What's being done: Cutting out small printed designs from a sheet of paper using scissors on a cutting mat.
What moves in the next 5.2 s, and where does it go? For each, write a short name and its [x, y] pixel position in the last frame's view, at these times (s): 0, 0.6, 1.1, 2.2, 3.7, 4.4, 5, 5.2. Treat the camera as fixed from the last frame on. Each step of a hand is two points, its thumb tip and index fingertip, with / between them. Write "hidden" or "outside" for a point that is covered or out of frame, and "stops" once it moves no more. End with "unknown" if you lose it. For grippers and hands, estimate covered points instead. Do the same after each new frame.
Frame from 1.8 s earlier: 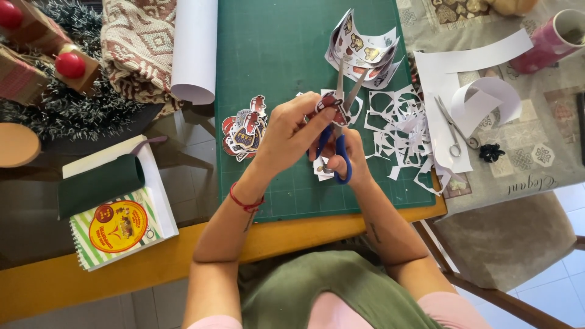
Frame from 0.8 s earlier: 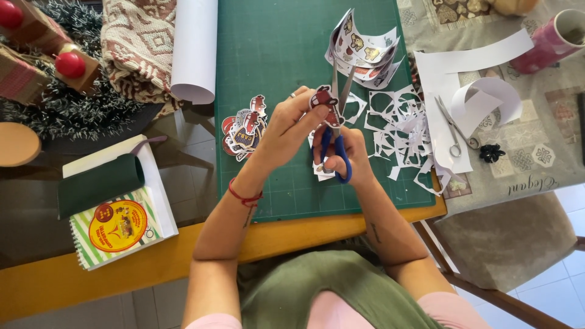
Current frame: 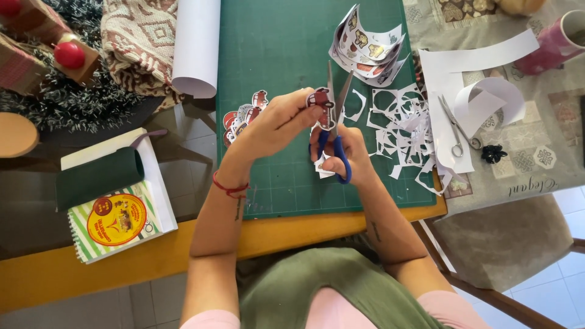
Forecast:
blue-handled scissors: [335, 125] [325, 130] [324, 130] [434, 139] [409, 115] [426, 92] [389, 63] [349, 84]
red car sticker: [321, 106] [311, 110] [311, 110] [261, 96] [255, 109] stops
red van sticker: hidden hidden hidden [339, 143] [338, 130] [375, 89] [333, 52] [314, 47]
ring-shaped white paper scrap: hidden hidden hidden [308, 96] [308, 96] [376, 108] hidden hidden
curved white paper scrap: [358, 105] [358, 105] [358, 105] [358, 105] [358, 105] [389, 115] hidden hidden
left hand: [323, 108]/[318, 121] [310, 112]/[299, 125] [309, 114]/[299, 127] [252, 101]/[249, 107] [324, 130]/[323, 129] [362, 93]/[358, 99] [325, 63]/[325, 74] [311, 60]/[309, 76]
right hand: [322, 172]/[313, 144] [316, 174]/[313, 156] [317, 177]/[311, 157] [415, 152]/[404, 145] [384, 126]/[406, 114] [405, 95]/[416, 87] [357, 74]/[362, 64] [329, 106]/[327, 94]

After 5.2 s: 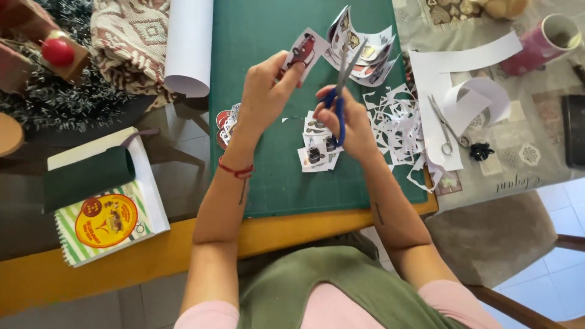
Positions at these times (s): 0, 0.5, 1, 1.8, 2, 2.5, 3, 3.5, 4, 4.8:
blue-handled scissors: [339, 90] [330, 94] [333, 96] [324, 102] [327, 100] [329, 100] [330, 101] [332, 101] [334, 101] [328, 102]
red van sticker: [303, 54] [311, 62] [299, 59] [311, 59] [318, 61] [317, 61] [314, 62] [318, 66] [320, 69] [307, 64]
left hand: [301, 65]/[300, 81] [310, 79]/[299, 94] [308, 81]/[305, 101] [314, 77]/[310, 97] [320, 80]/[313, 95] [320, 78]/[316, 101] [320, 79]/[318, 104] [322, 85]/[319, 107] [327, 85]/[321, 109] [316, 85]/[306, 108]
right hand: [319, 111]/[318, 99] [309, 124]/[310, 108] [312, 130]/[310, 107] [306, 139]/[306, 115] [306, 135]/[311, 119] [306, 136]/[316, 126] [308, 140]/[315, 127] [312, 139]/[320, 128] [319, 136]/[314, 124] [309, 138]/[312, 126]

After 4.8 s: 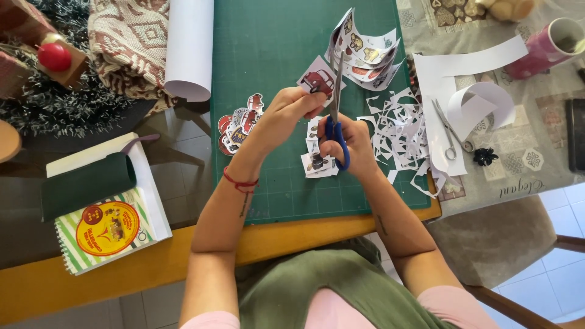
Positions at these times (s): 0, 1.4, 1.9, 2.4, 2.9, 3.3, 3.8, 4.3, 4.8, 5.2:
blue-handled scissors: [335, 113] [331, 115] [329, 116] [334, 118] [331, 118] [329, 117] [329, 119] [325, 122] [326, 121] [335, 123]
red van sticker: [318, 81] [316, 88] [314, 87] [325, 96] [320, 97] [317, 93] [320, 97] [311, 99] [313, 97] [329, 107]
left hand: [323, 97]/[312, 120] [314, 87]/[298, 107] [310, 83]/[297, 106] [319, 92]/[309, 111] [316, 90]/[305, 112] [308, 81]/[309, 107] [316, 89]/[306, 109] [310, 91]/[298, 110] [312, 88]/[309, 105] [327, 96]/[320, 116]
right hand: [316, 149]/[317, 137] [314, 154]/[314, 138] [311, 153]/[315, 139] [316, 159]/[311, 134] [311, 158]/[314, 140] [309, 156]/[312, 138] [314, 160]/[308, 137] [313, 163]/[310, 144] [310, 164]/[310, 144] [329, 167]/[317, 144]

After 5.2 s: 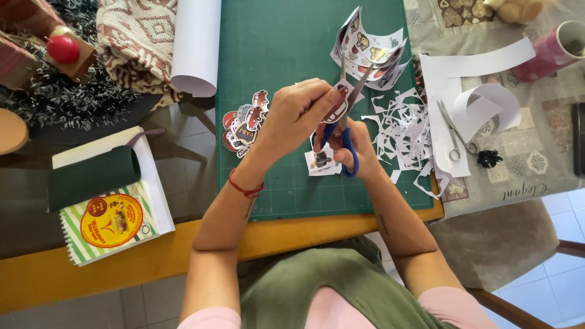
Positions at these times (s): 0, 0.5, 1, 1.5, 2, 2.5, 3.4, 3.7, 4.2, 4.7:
red van sticker: [336, 103] [337, 104] [339, 105] [342, 105] [321, 108] [317, 108] [332, 100] [326, 96] [315, 86] [315, 86]
left hand: [334, 92]/[327, 112] [335, 91]/[326, 114] [338, 92]/[327, 116] [338, 93]/[331, 117] [324, 95]/[310, 120] [320, 97]/[308, 119] [338, 96]/[327, 114] [333, 96]/[321, 108] [328, 83]/[315, 104] [329, 82]/[316, 105]
right hand: [334, 163]/[322, 141] [331, 167]/[328, 145] [337, 163]/[327, 142] [339, 161]/[329, 139] [325, 164]/[322, 147] [326, 162]/[322, 145] [330, 153]/[323, 133] [331, 154]/[323, 133] [324, 160]/[318, 141] [322, 159]/[318, 141]

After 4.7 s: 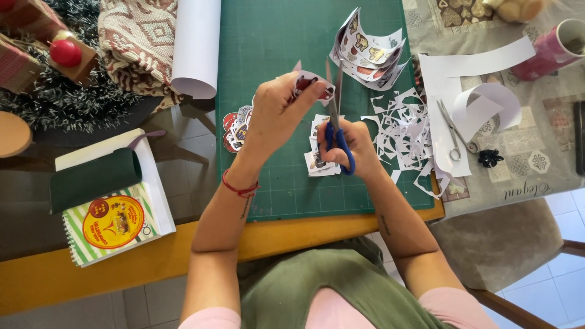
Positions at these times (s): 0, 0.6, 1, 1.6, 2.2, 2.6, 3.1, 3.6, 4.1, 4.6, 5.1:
red van sticker: [313, 87] [318, 91] [310, 83] [321, 73] [332, 83] [329, 83] [330, 81] [338, 89] [335, 88] [329, 93] [334, 96]
left hand: [327, 82]/[314, 105] [331, 89]/[317, 110] [323, 84]/[311, 106] [318, 82]/[313, 100] [326, 89]/[315, 104] [322, 81]/[320, 100] [321, 84]/[320, 98] [333, 97]/[321, 112] stops
right hand: [321, 160]/[317, 142] [329, 161]/[319, 140] [323, 163]/[319, 146] [318, 160]/[317, 142] [327, 166]/[313, 140] [321, 169]/[312, 146] [319, 167]/[314, 146] [339, 167]/[316, 137] [330, 163]/[318, 138] [327, 168]/[315, 142] [332, 171]/[322, 145]

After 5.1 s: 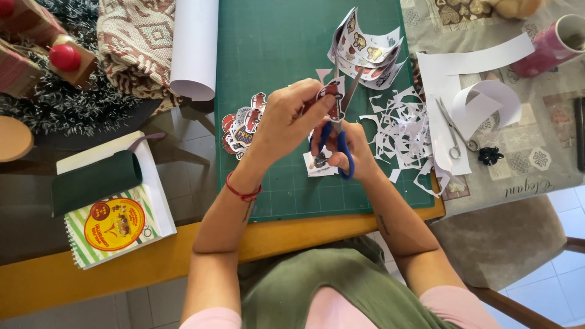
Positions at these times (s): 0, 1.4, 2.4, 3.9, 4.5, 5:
red van sticker: [331, 96] [329, 95] [316, 91] [336, 103] stops
left hand: [329, 98]/[320, 112] [325, 94]/[319, 110] [314, 79]/[313, 100] [330, 93]/[328, 113] [331, 94]/[330, 112] [330, 95]/[330, 107]
right hand: [330, 171]/[320, 145] [325, 163]/[319, 139] [317, 163]/[318, 145] [335, 166]/[317, 139] [333, 162]/[319, 137] [327, 162]/[322, 141]

